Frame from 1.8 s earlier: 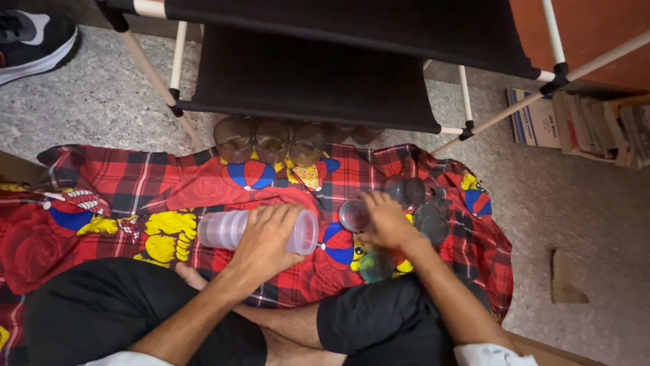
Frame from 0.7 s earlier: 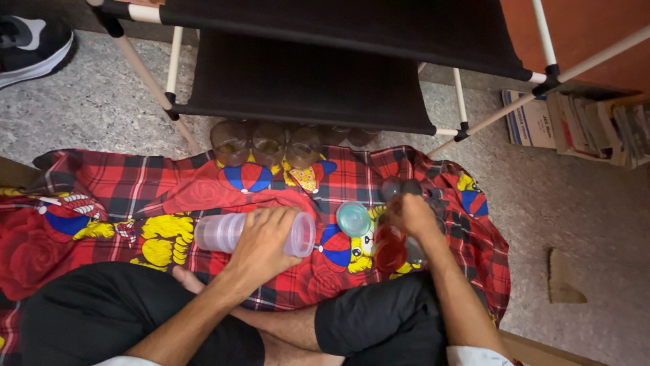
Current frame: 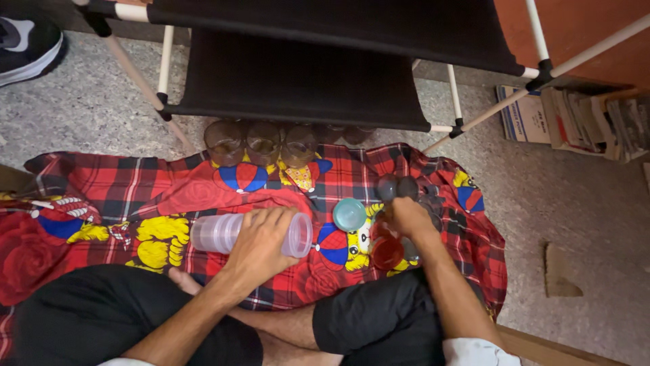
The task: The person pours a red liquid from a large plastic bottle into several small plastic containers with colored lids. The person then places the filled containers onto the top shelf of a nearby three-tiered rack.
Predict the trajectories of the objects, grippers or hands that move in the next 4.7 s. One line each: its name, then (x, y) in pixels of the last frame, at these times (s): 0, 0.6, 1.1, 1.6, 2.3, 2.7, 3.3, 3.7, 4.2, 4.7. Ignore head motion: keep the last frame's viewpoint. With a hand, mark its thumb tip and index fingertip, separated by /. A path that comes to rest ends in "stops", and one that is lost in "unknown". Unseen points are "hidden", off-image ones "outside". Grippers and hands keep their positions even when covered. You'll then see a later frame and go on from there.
teal plastic lid: hidden hidden hidden (386, 252) (386, 252) (386, 252) (386, 252) (386, 252) (384, 237) (304, 235)
red plastic lid: (385, 236) (358, 209) (349, 215) stops
red plastic lid: (387, 253) (387, 253) (387, 253) (382, 223) (345, 204) stops
teal plastic lid: hidden hidden hidden hidden hidden hidden (367, 200) (347, 175) stops
right hand: (385, 224)/(391, 216) (373, 206)/(371, 202) (386, 216)/(385, 212) (397, 215)/(391, 211) (376, 202)/(382, 202) (382, 219)/(390, 209) (384, 196)/(387, 187) (384, 202)/(388, 200) (394, 226)/(400, 219) (308, 255)/(314, 236)

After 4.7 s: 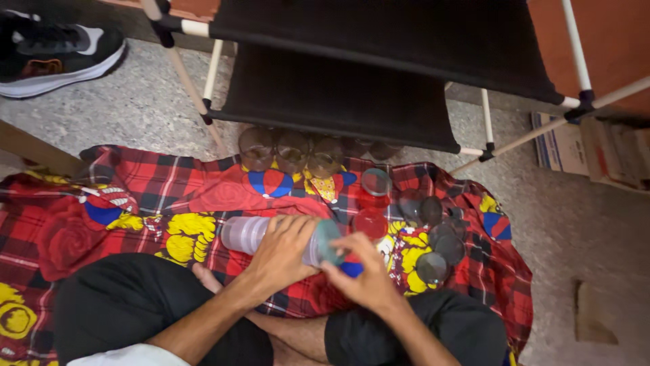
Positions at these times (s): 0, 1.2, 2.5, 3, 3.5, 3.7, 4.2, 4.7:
stack of clear plastic containers: (262, 237) (260, 240) (255, 244) (253, 232) (261, 248) (263, 242) (229, 330) hidden
clear plastic container: (308, 242) (305, 249) (318, 248) (323, 253) outside outside hidden outside
teal plastic lid: (328, 243) (322, 251) (333, 248) (337, 263) outside hidden hidden hidden
left hand: (320, 265)/(319, 221) (320, 273)/(319, 227) (320, 267)/(321, 226) (313, 258)/(315, 220) (309, 267)/(289, 213) (310, 262)/(290, 209) outside/(228, 265) unknown
right hand: (329, 263)/(337, 245) (331, 276)/(337, 231) (322, 253)/(339, 247) (348, 240)/(349, 265) (648, 245)/outside unknown

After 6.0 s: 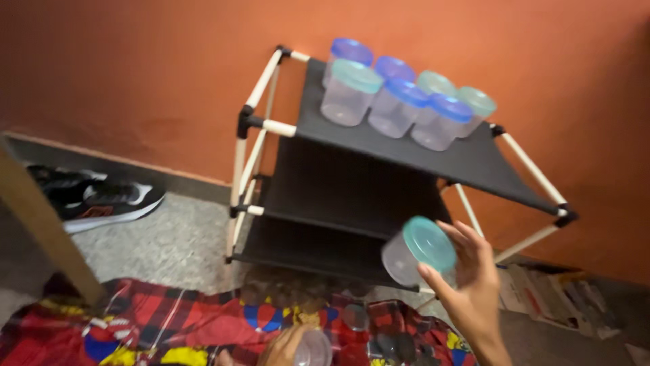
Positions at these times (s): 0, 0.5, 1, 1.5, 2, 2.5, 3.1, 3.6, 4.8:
stack of clear plastic containers: (310, 350) (308, 360) (306, 362) (305, 346) (301, 342) (301, 336) (291, 336) (288, 340) (286, 343)
clear plastic container: (408, 257) (305, 161) (307, 163) (313, 162) stops
teal plastic lid: (430, 244) (361, 189) (313, 151) (318, 149) stops
red plastic lid: (354, 356) (354, 356) (354, 356) (354, 356) (354, 356) (356, 355) (345, 357) (335, 359) (334, 364)
left hand: (309, 352)/(308, 326) (307, 362)/(307, 339) outside/(306, 330) outside/(299, 323) (297, 299)/(308, 309) (317, 318)/(312, 303) outside/(330, 324) outside/(330, 328) outside/(332, 337)
right hand: (418, 265)/(451, 220) (302, 160)/(317, 145) (309, 162)/(325, 139) outside/(409, 351) outside/(379, 349) outside/(367, 339) outside/(348, 339) outside/(338, 346) outside/(340, 350)

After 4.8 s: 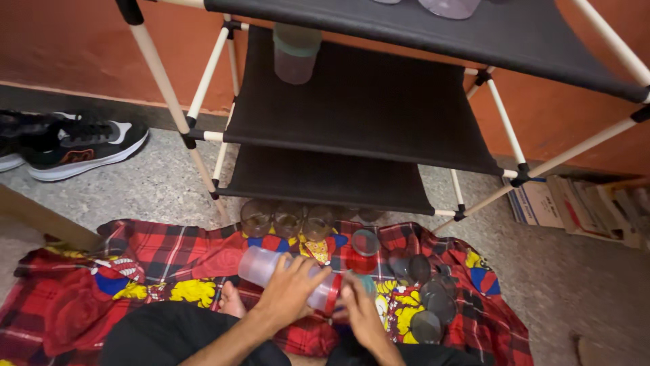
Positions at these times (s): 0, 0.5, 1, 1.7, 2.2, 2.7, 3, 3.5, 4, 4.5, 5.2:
stack of clear plastic containers: (279, 274) (276, 273) (278, 277) (284, 281) (290, 268) (286, 274) (293, 302) (311, 296) (313, 289) (311, 289) (296, 286)
clear plastic container: (321, 290) (317, 291) (318, 291) (327, 300) (329, 304) (339, 307) (332, 312) (364, 138) (335, 58) (337, 64) (352, 67)
red plastic lid: (334, 293) (331, 293) (333, 293) (342, 304) (342, 314) (352, 316) (347, 317) (394, 136) (351, 49) (354, 49) (359, 50)
left hand: (310, 311)/(328, 268) (310, 310)/(326, 267) (312, 305)/(323, 263) (314, 302)/(328, 273) (325, 299)/(338, 278) (323, 320)/(337, 282) (321, 345)/(336, 287) (329, 323)/(331, 279) (326, 298)/(335, 274) (329, 290)/(339, 274) (320, 311)/(322, 264)
right hand: (338, 296)/(343, 279) (321, 316)/(339, 279) (324, 317)/(336, 271) (332, 301)/(345, 303) (354, 290)/(333, 316) (338, 334)/(360, 293) (352, 344)/(330, 308) (372, 174)/(394, 93) (334, 55)/(350, 14) (328, 53)/(343, 21) (417, 305)/(423, 291)

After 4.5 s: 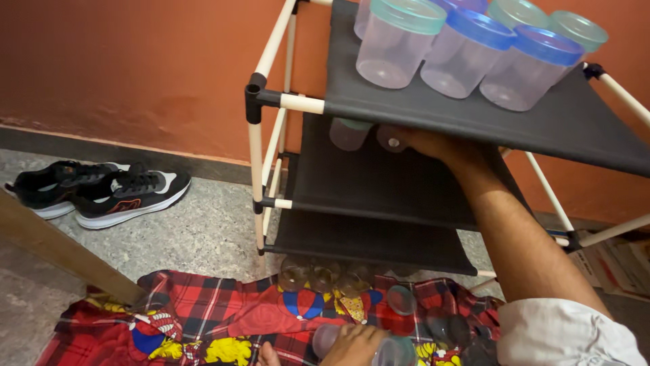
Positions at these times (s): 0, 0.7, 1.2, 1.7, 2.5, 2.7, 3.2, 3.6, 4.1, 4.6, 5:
stack of clear plastic containers: (355, 348) (348, 347) (351, 352) (346, 350) (334, 346) stops
teal plastic lid: (402, 352) (402, 352) (407, 347) (397, 351) (380, 358) stops
left hand: (375, 350)/(383, 333) outside/(373, 324) outside/(371, 333) outside/(372, 333) outside/(374, 331) outside/(375, 335) outside/(377, 337) outside/(373, 332) outside/(374, 331) outside/(373, 333) outside/(374, 338)
right hand: (389, 132)/(403, 105) outside/(472, 354) (395, 364)/(423, 323) outside/(400, 329) outside/(380, 339) (380, 355)/(391, 350) (378, 365)/(393, 354) outside/(389, 339) outside/(383, 337) stops

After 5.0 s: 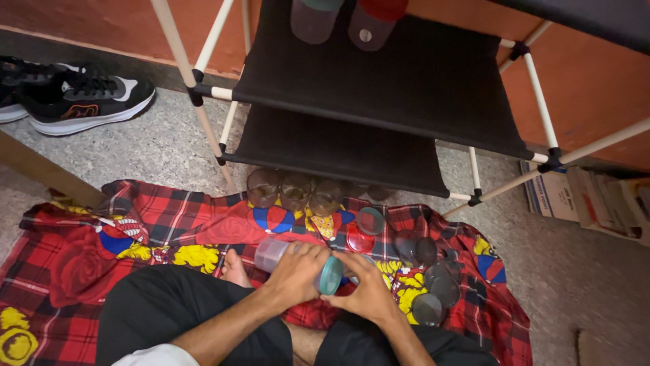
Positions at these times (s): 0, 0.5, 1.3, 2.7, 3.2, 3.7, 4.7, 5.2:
stack of clear plastic containers: (284, 261) (285, 261) (295, 256) (306, 274) (310, 266) (323, 264) (323, 260) (318, 265)
clear plastic container: (316, 271) (321, 269) (362, 229) (416, 47) stops
teal plastic lid: (330, 276) (335, 273) (381, 241) hidden (434, 22) stops
translucent grey lid: (353, 267) (353, 267) (353, 267) (353, 267) (353, 267) (363, 274) (351, 257) (340, 267)
left hand: (320, 296)/(327, 255) (328, 290)/(329, 250) (330, 273)/(318, 228) (332, 282)/(340, 258) (337, 298)/(334, 247) (342, 296)/(336, 237) (337, 287)/(327, 236) (333, 289)/(333, 245)
right hand: (325, 299)/(334, 252) (327, 293)/(342, 260) (369, 261)/(396, 226) (427, 39)/(448, 13) (419, 225)/(426, 211) (363, 300)/(378, 261) (349, 278)/(360, 238) (341, 296)/(333, 253)

